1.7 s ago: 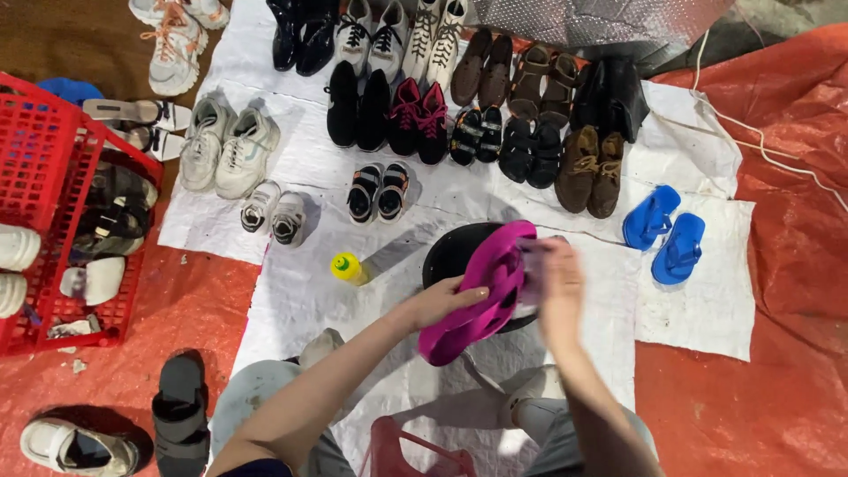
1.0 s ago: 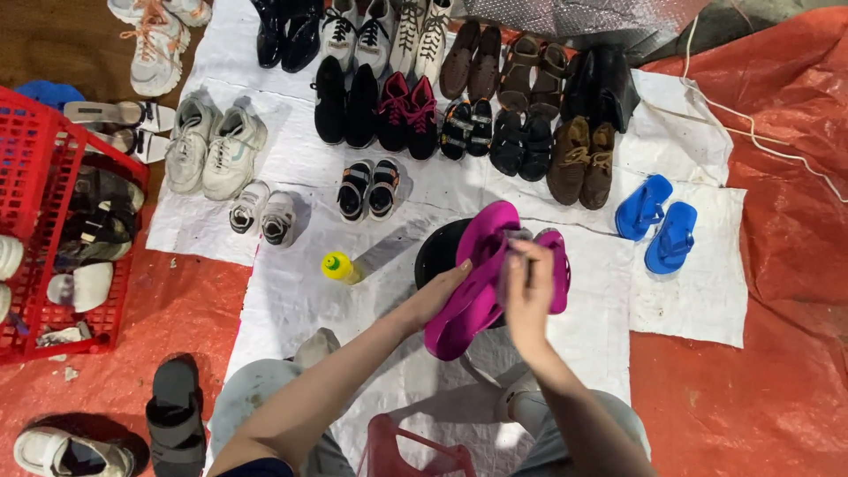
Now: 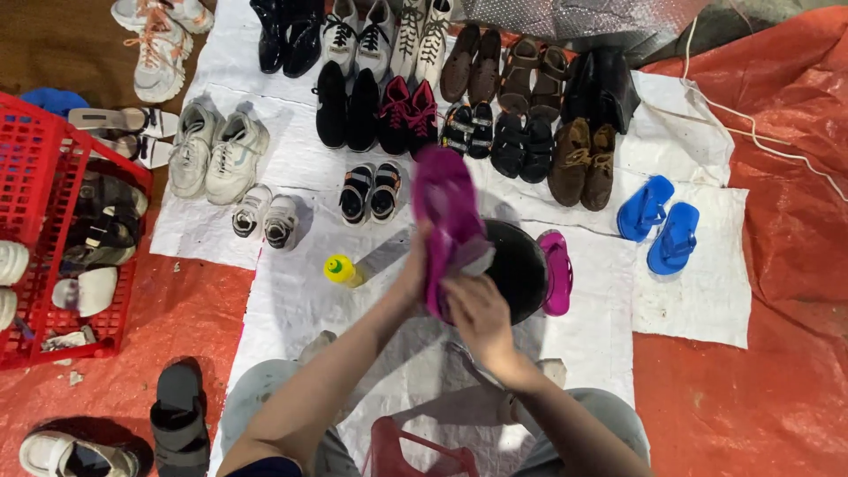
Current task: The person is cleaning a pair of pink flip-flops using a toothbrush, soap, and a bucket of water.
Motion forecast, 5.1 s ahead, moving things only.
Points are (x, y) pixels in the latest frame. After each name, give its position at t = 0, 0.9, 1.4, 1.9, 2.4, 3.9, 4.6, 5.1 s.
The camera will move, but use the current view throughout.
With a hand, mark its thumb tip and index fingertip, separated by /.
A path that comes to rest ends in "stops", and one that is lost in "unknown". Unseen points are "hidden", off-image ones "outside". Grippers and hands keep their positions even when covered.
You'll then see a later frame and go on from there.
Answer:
pink flip-flop: (448, 228) (434, 221) (395, 205) (391, 219) (398, 225) (392, 219) (419, 253) (453, 275)
small pink-grey cloth: (470, 262) (455, 299) (440, 352) (399, 374) stops
white toothbrush: (476, 370) (476, 370) (470, 369) (467, 369) (466, 369) (495, 304) (504, 293) (516, 243)
left hand: (422, 224)/(457, 252) (424, 207)/(448, 218) (379, 182)/(399, 194) (373, 193)/(396, 200) (377, 205)/(402, 202) (367, 188)/(395, 199) (392, 213)/(428, 224) (461, 239)/(458, 247)
right hand: (451, 296)/(441, 280) (466, 290)/(458, 273) (428, 342)/(431, 331) (435, 360)/(441, 344) (471, 379)/(475, 377) (504, 312)/(500, 304) (517, 307)/(515, 301) (525, 259)/(520, 259)

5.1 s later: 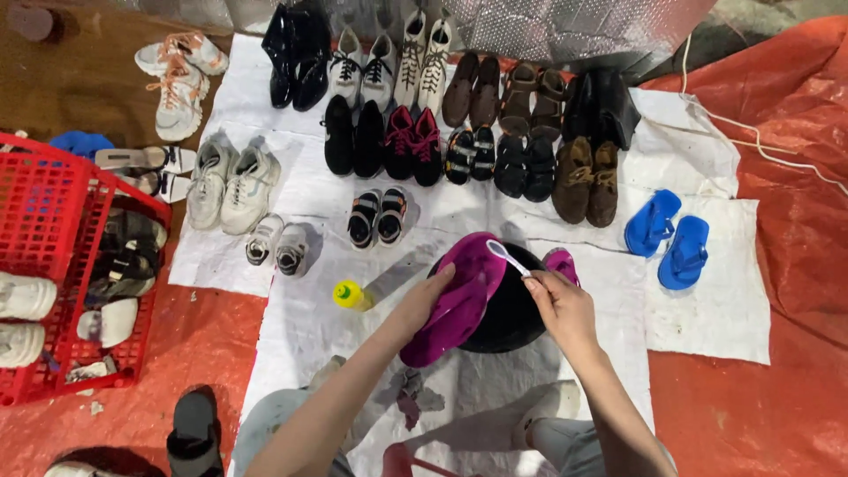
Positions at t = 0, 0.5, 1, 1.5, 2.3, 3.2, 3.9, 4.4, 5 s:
white toothbrush: (518, 266) (506, 275) (516, 271) (498, 282) (501, 277) (523, 268) (514, 286) (513, 279) (512, 274)
left hand: (462, 265)/(462, 271) (470, 269)/(467, 281) (463, 266)/(460, 280) (463, 268)/(461, 279) (464, 266)/(464, 280) (454, 262)/(454, 275) (469, 282)/(447, 285) (451, 257)/(459, 276) (451, 254)/(457, 279)
right hand: (529, 281)/(524, 281) (512, 283)/(516, 281) (527, 279)/(532, 282) (510, 288)/(517, 291) (508, 283)/(514, 289) (531, 275)/(534, 280) (522, 290)/(531, 289) (521, 285)/(524, 289) (521, 281)/(523, 284)

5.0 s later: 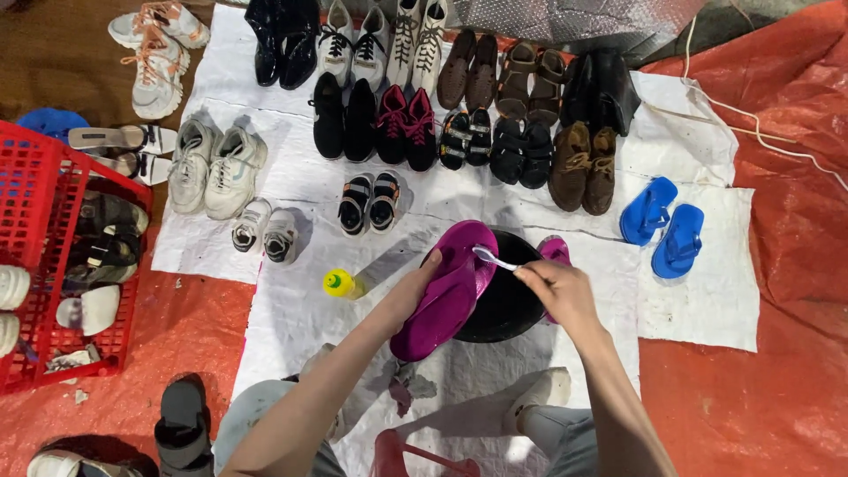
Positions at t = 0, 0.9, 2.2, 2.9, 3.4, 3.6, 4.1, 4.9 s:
white toothbrush: (506, 265) (494, 279) (494, 261) (493, 260) (481, 277) (497, 262) (487, 270) (500, 275)
left hand: (444, 245)/(451, 269) (444, 237)/(455, 263) (443, 238)/(451, 255) (444, 237)/(452, 254) (428, 231)/(445, 246) (435, 239)/(451, 255) (433, 237)/(437, 254) (444, 265)/(449, 272)
right hand: (516, 272)/(518, 275) (496, 283)/(504, 286) (503, 271)/(514, 283) (500, 271)/(516, 283) (487, 285)/(498, 294) (509, 271)/(520, 282) (497, 279)/(501, 293) (509, 282)/(518, 284)

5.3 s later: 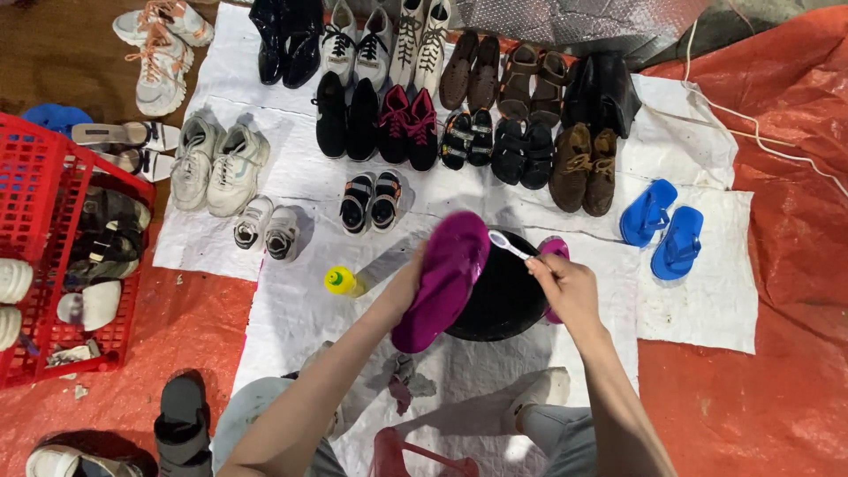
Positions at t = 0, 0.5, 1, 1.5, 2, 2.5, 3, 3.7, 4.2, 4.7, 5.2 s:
pink flip-flop: (444, 282) (434, 267) (455, 263) (443, 249) (425, 234) (415, 224) (408, 220) (405, 226) (383, 209) (398, 209) (436, 228)
white toothbrush: (521, 254) (483, 274) (476, 266) (472, 284) (468, 289) (488, 274) (480, 274) (460, 297) (496, 305) (490, 334) (473, 293)
left hand: (434, 234)/(448, 257) (412, 210)/(438, 235) (462, 262)/(453, 248) (438, 240)/(441, 245) (407, 222)/(432, 229) (390, 213)/(419, 214) (378, 208)/(416, 206) (355, 202)/(412, 203) (337, 196)/(389, 194) (362, 195)/(399, 191) (437, 229)/(433, 219)
right hand: (528, 264)/(530, 276) (498, 277)/(498, 290) (482, 281)/(486, 295) (477, 291)/(483, 300) (479, 300)/(490, 314) (495, 291)/(510, 302) (488, 287)/(504, 306) (472, 306)/(481, 310) (506, 310)/(508, 308) (504, 336)/(506, 347) (485, 313)/(487, 320)

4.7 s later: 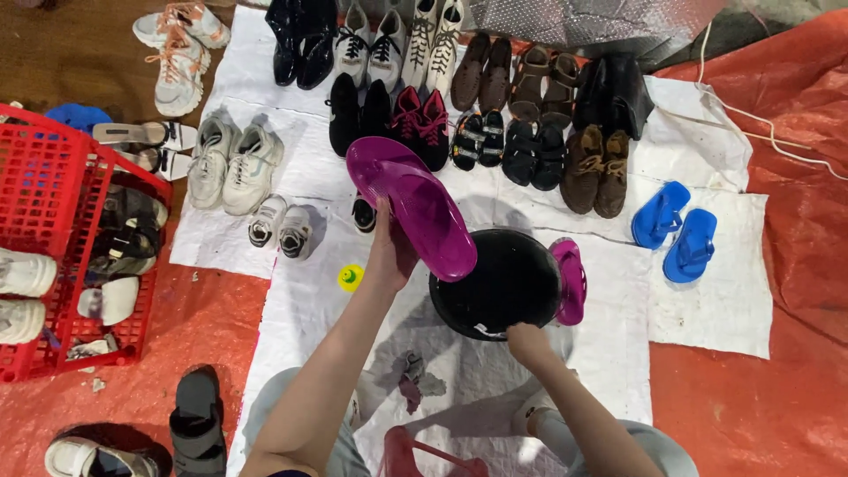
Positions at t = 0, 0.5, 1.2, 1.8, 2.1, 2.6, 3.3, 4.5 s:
pink flip-flop: (412, 207) (449, 227) (420, 211) (453, 233) (434, 223) (433, 226) (440, 231) (462, 257)
white toothbrush: (500, 334) (485, 291) (461, 293) (481, 269) (474, 286) (476, 271) (483, 280) (465, 291)
left hand: (378, 193)/(412, 190) (451, 227)/(445, 218) (398, 201)/(432, 207) (433, 211)/(456, 219) (414, 202)/(446, 212) (413, 201)/(446, 214) (450, 225)/(424, 211) (464, 233)/(453, 238)
right hand: (514, 336)/(516, 347) (496, 311)/(499, 319) (470, 310)/(484, 324) (487, 291)/(497, 306) (481, 303)/(494, 318) (485, 286)/(493, 304) (494, 293)/(490, 299) (481, 293)/(484, 301)

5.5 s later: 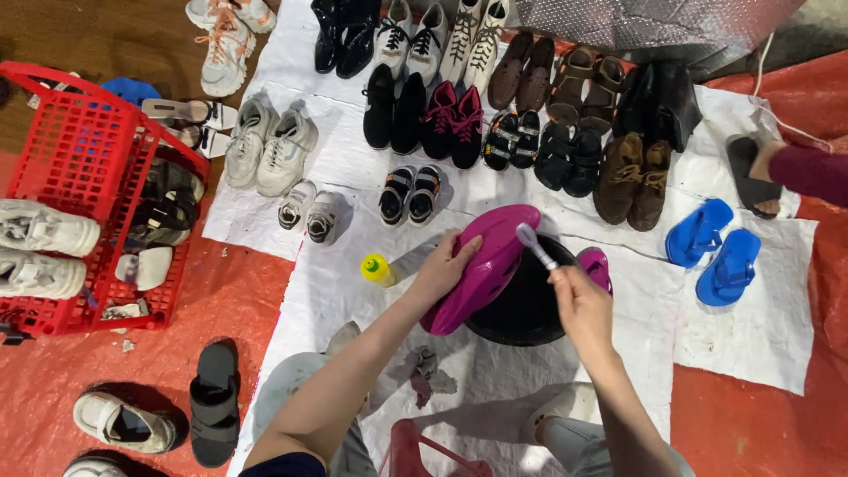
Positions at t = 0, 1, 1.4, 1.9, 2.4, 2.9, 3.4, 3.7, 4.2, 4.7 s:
pink flip-flop: (482, 268) (501, 286) (507, 285) (505, 285) (496, 279) (470, 232) (476, 234) (478, 243) (491, 259) (497, 259)
white toothbrush: (546, 260) (579, 259) (592, 259) (591, 260) (578, 250) (518, 329) (522, 342) (554, 283) (569, 266) (522, 280)
left hand: (481, 237)/(472, 239) (515, 281)/(501, 249) (510, 288)/(502, 256) (508, 292)/(501, 263) (505, 287)/(497, 267) (481, 242)/(465, 225) (476, 258)/(465, 238) (472, 261)/(465, 240) (487, 277)/(480, 259) (492, 277)/(486, 259)
right hand: (557, 275)/(551, 281) (558, 276)/(551, 290) (570, 272)/(563, 277) (572, 269)/(564, 285) (570, 265)/(572, 258) (527, 333)/(526, 335) (538, 346)/(532, 348) (572, 306)/(567, 295) (580, 287)/(570, 285) (535, 297)/(530, 294)

